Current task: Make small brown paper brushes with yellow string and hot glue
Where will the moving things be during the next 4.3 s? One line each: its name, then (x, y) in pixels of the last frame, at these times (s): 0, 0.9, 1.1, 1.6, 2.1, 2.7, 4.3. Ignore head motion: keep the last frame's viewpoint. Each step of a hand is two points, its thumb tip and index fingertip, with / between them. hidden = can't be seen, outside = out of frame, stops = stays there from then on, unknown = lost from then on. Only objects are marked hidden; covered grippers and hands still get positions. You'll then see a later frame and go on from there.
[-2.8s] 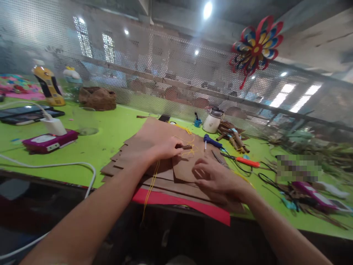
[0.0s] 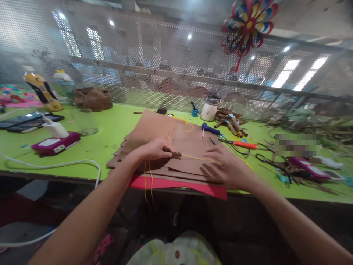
brown paper brush with yellow string: (173, 153) (173, 152) (173, 151) (173, 148) (172, 144) stops
red-handled scissors: (223, 157) (226, 159) (227, 159) (230, 160) (239, 159) (246, 146) hidden
yellow-handled scissors: (235, 160) (233, 158) (234, 158) (239, 159) (245, 158) (250, 145) hidden
stack of large brown paper sheets: (168, 155) (168, 155) (168, 155) (168, 155) (168, 155) (168, 155) (161, 148)
left hand: (172, 156)/(175, 157) (173, 155)/(174, 157) (172, 154)/(174, 156) (172, 150)/(173, 153) stops
right hand: (207, 165)/(203, 161) (233, 165)/(229, 156) (241, 170)/(232, 155) (247, 173)/(234, 155) (250, 166)/(243, 155) (251, 144)/(252, 146) (218, 150)/(222, 151)

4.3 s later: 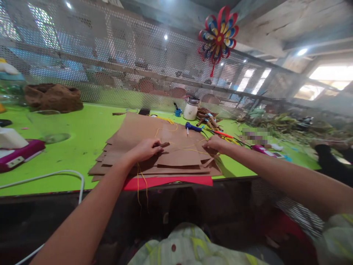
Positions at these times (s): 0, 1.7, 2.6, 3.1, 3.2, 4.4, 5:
brown paper brush with yellow string: (162, 145) (178, 146) (172, 144) (170, 150) (170, 151) (167, 160) (168, 161)
stack of large brown paper sheets: (154, 147) (179, 154) (172, 146) stops
left hand: (163, 149)/(161, 151) (179, 149)/(177, 151) (174, 149)/(172, 151) (171, 153)/(172, 153) (170, 154)/(172, 154) (170, 162)/(171, 165) (170, 160)/(169, 164)
right hand: (202, 146)/(205, 146) (212, 148)/(213, 146) (183, 144)/(180, 138) (191, 152)/(186, 146) (191, 153)/(187, 146) (179, 158)/(177, 163) (176, 159)/(177, 163)

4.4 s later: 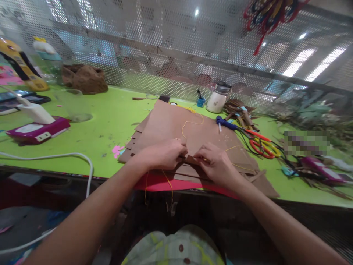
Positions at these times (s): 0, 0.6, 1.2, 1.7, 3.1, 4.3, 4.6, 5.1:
small brown paper sheet: (201, 152) (205, 150) (215, 153) (220, 155) (220, 158) (224, 153) (220, 154) (217, 156)
left hand: (186, 161)/(186, 164) (186, 159)/(184, 162) (191, 161)/(188, 164) (191, 160)/(188, 164) (191, 159)/(186, 164) (188, 158)/(185, 163) (192, 163)/(186, 162) (192, 156)/(185, 162)
right hand: (197, 158)/(194, 163) (194, 158)/(194, 162) (205, 164)/(202, 162) (243, 165)/(238, 164) (229, 167)/(227, 172) (203, 165)/(201, 163) (209, 164)/(205, 164) (223, 164)/(221, 168)

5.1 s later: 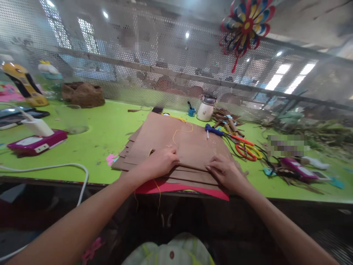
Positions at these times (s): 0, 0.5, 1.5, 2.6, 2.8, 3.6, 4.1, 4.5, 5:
brown paper brush with yellow string: (174, 161) (175, 161) (175, 160) (176, 158) (176, 158) (178, 157) (179, 157) (180, 155) (181, 154)
left hand: (180, 162)/(175, 167) (180, 160)/(175, 166) (181, 160)/(177, 164) (178, 161)/(185, 150) (177, 159)/(185, 148) (180, 156)/(189, 147) (180, 154)/(192, 144) (184, 155)/(191, 144) (184, 155)/(185, 155)
right hand: (209, 167)/(207, 172) (209, 169)/(206, 173) (210, 162)/(205, 161) (208, 163)/(206, 161) (208, 162)/(206, 164) (206, 160)/(205, 160) (205, 162)/(203, 163) (205, 159)/(205, 162) (205, 156)/(204, 160)

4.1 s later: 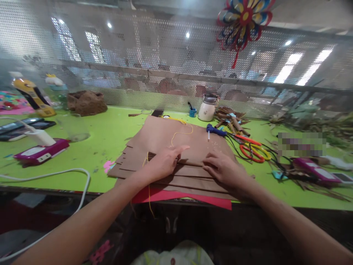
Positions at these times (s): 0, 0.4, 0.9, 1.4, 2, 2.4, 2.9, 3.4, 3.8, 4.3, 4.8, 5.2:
brown paper brush with yellow string: (176, 161) (178, 159) (179, 159) (180, 159) (179, 157) (182, 156) (180, 154) (177, 152) (179, 154) (182, 152) (182, 146) (180, 142)
small brown paper sheet: (195, 161) (195, 160) (195, 159) (197, 160) (193, 158) (194, 157) (193, 156) (191, 154) (192, 155) (193, 153) (193, 148) (191, 145)
left hand: (177, 159)/(190, 148) (182, 160)/(189, 147) (182, 159)/(183, 159) (183, 159)/(183, 158) (177, 159)/(183, 151) (183, 158)/(189, 150) (181, 155)/(187, 148) (174, 155)/(181, 148) (182, 154)/(182, 155) (182, 153)/(184, 153) (180, 149)/(186, 149) (176, 146)/(191, 136)
right hand: (205, 167)/(203, 167) (205, 163)/(205, 166) (205, 160)/(204, 164) (207, 159)/(205, 161) (204, 160)/(201, 164) (202, 156)/(200, 162) (201, 158)/(202, 160) (203, 155)/(199, 156) (202, 155)/(201, 158) (201, 156)/(201, 157) (200, 154)/(197, 149) (199, 152)/(199, 150)

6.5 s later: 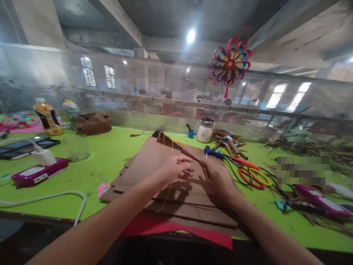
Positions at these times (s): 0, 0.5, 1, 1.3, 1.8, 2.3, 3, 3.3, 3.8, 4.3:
small brown paper sheet: (196, 158) (193, 158) (192, 163) (190, 164) (191, 173) (190, 171) (194, 158) (193, 160) (192, 158) (192, 163)
left hand: (188, 162)/(193, 165) (189, 151)/(190, 153) (183, 151)/(185, 148) (184, 151)/(190, 147) (184, 150)/(190, 156) (177, 148)/(187, 147) (182, 154)/(184, 159) (187, 157)/(184, 162) (188, 159)/(186, 165) (220, 213)/(207, 223)
right hand: (204, 169)/(202, 168) (202, 170)/(197, 162) (195, 173)/(194, 159) (192, 175)/(189, 176) (193, 182)/(192, 184) (191, 178)/(188, 184) (201, 167)/(199, 173) (200, 168)/(197, 174) (201, 169)/(196, 171) (197, 170)/(196, 175)

